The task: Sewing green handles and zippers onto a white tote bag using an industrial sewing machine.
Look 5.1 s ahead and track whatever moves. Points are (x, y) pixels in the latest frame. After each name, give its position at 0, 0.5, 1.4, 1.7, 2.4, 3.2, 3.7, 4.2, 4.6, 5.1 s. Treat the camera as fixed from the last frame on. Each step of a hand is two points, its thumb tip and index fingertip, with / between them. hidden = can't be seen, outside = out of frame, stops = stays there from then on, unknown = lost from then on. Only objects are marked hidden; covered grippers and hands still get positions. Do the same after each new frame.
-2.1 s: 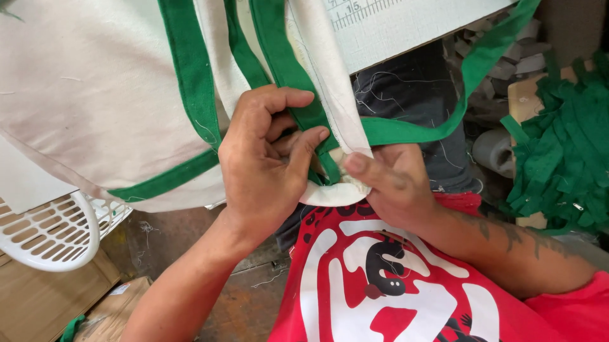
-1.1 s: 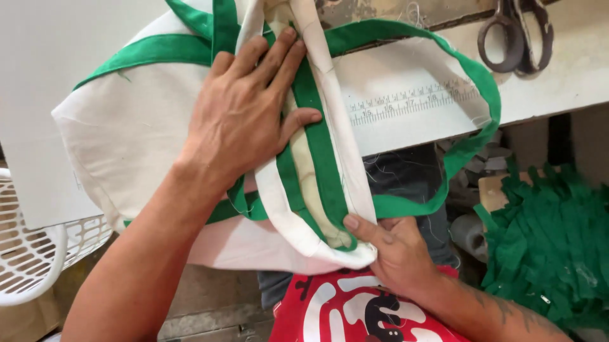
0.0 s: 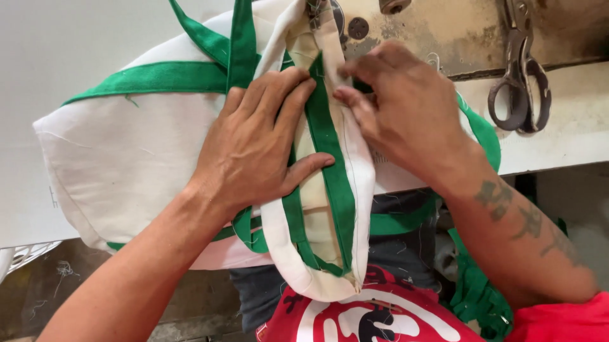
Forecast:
white tote bag with green handles: (205, 147) (203, 144) (209, 149) (206, 148) (203, 139) (207, 140) (205, 138) (200, 136) stops
left hand: (336, 157)/(307, 82) (322, 140)/(300, 108) (331, 144)/(323, 84) (333, 144)/(324, 82) (335, 145)/(323, 74) (330, 152)/(322, 86) (331, 147)/(320, 84) (333, 142)/(315, 74) (336, 144)/(311, 78) (330, 150)/(320, 84)
right hand: (346, 90)/(353, 57) (530, 59)/(525, 67) (357, 195)/(367, 187) (355, 209)/(358, 207) (335, 137)/(329, 70) (393, 64)/(376, 53) (340, 131)/(329, 72) (340, 130)/(332, 68) (339, 130)/(344, 49) (340, 134)/(327, 77)

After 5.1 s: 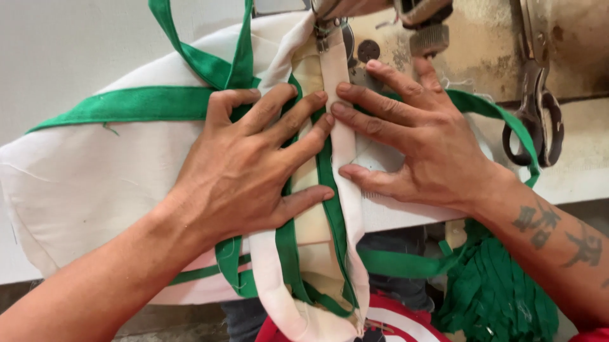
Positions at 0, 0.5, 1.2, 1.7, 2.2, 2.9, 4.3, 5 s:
white tote bag with green handles: (186, 166) (184, 146) (181, 138) (179, 154) (176, 153) (182, 149) (185, 141) (193, 145)
left hand: (334, 188)/(327, 116) (329, 161)/(323, 81) (323, 140)/(328, 62) (330, 205)/(320, 173) (329, 201)/(338, 150) (330, 204)/(337, 145) (362, 327)/(358, 285) (334, 222)/(329, 181)
right hand: (345, 166)/(334, 107) (342, 137)/(331, 74) (351, 122)/(356, 76) (360, 229)/(383, 255) (347, 224)/(369, 204) (330, 195)/(325, 119) (344, 223)/(368, 208) (344, 223)/(392, 233)

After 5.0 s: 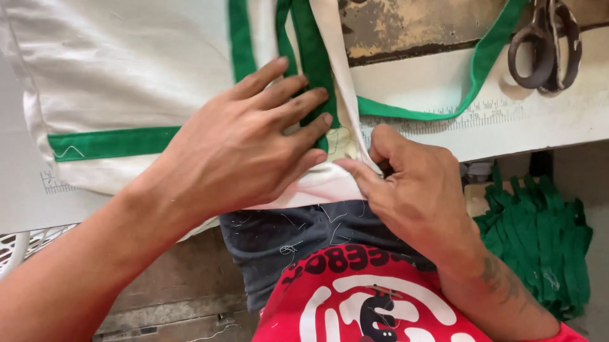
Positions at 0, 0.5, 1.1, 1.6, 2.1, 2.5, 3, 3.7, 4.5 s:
white tote bag with green handles: (186, 85) (192, 96) (188, 90) (186, 92) (188, 83) (187, 83) (179, 84) (177, 68) (167, 13)
left hand: (327, 159)/(322, 119) (340, 219)/(324, 228) (297, 142)/(299, 129) (292, 154)/(307, 125) (293, 152)/(320, 116) (297, 146)/(319, 112) (290, 142)/(306, 122) (309, 142)/(321, 108) (290, 80)/(308, 51)
right hand: (341, 167)/(390, 174) (387, 151)/(374, 163) (345, 167)/(375, 152) (342, 175)/(366, 186) (333, 192)/(340, 195) (407, 98)/(391, 99) (331, 150)/(326, 101) (332, 152)/(325, 104) (330, 103)/(312, 41)

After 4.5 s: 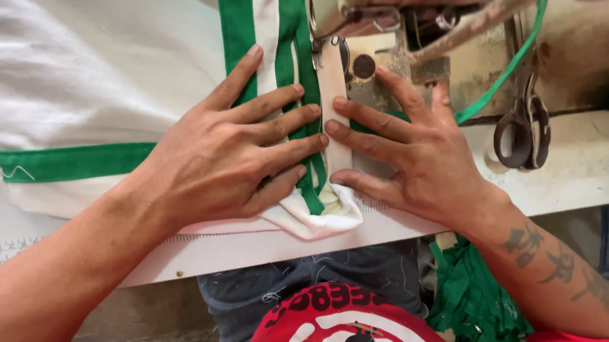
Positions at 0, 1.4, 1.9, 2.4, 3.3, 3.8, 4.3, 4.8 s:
white tote bag with green handles: (176, 90) (173, 122) (173, 112) (161, 119) (178, 124) (178, 139) (173, 126) (175, 123)
left hand: (305, 165)/(324, 135) (320, 199)/(346, 189) (290, 151)/(303, 146) (312, 152)/(314, 144) (319, 182)/(334, 142) (305, 199)/(331, 150) (324, 142)/(325, 110) (319, 151)/(324, 102)
right hand: (336, 176)/(327, 123) (383, 215)/(360, 185) (324, 162)/(368, 144) (333, 174)/(347, 163) (336, 201)/(339, 160) (335, 177)/(336, 137) (337, 183)/(336, 139) (333, 183)/(329, 134)

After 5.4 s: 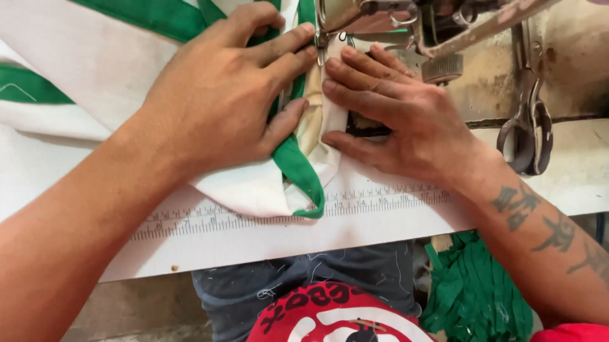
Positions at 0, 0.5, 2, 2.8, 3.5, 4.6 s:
white tote bag with green handles: (162, 66) (166, 130) (179, 109) (169, 98) (171, 124) (181, 129)
left hand: (315, 104)/(315, 48) (331, 247)/(317, 256) (303, 169)/(336, 117) (328, 208)/(335, 130) (303, 163)/(339, 121) (313, 179)/(340, 131)
right hand: (327, 138)/(325, 86) (353, 116)/(345, 73) (339, 135)/(342, 87) (356, 104)/(356, 62) (347, 194)/(330, 174) (344, 166)/(345, 125)

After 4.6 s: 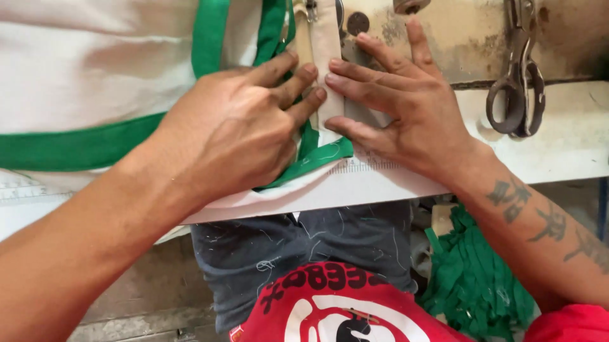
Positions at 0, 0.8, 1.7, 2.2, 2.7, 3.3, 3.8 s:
white tote bag with green handles: (171, 81) (156, 42) (149, 49) (129, 54) (137, 44) (139, 24) (142, 8)
left hand: (299, 134)/(325, 88) (287, 81)/(315, 32) (328, 126)/(315, 85) (323, 137)/(315, 107) (324, 118)/(312, 88) (312, 84)/(307, 55) (310, 79)/(313, 49)
right hand: (331, 126)/(330, 83) (325, 69)/(320, 22) (343, 129)/(346, 127) (335, 116)/(326, 90) (335, 97)/(323, 76) (385, 89)/(400, 26) outside

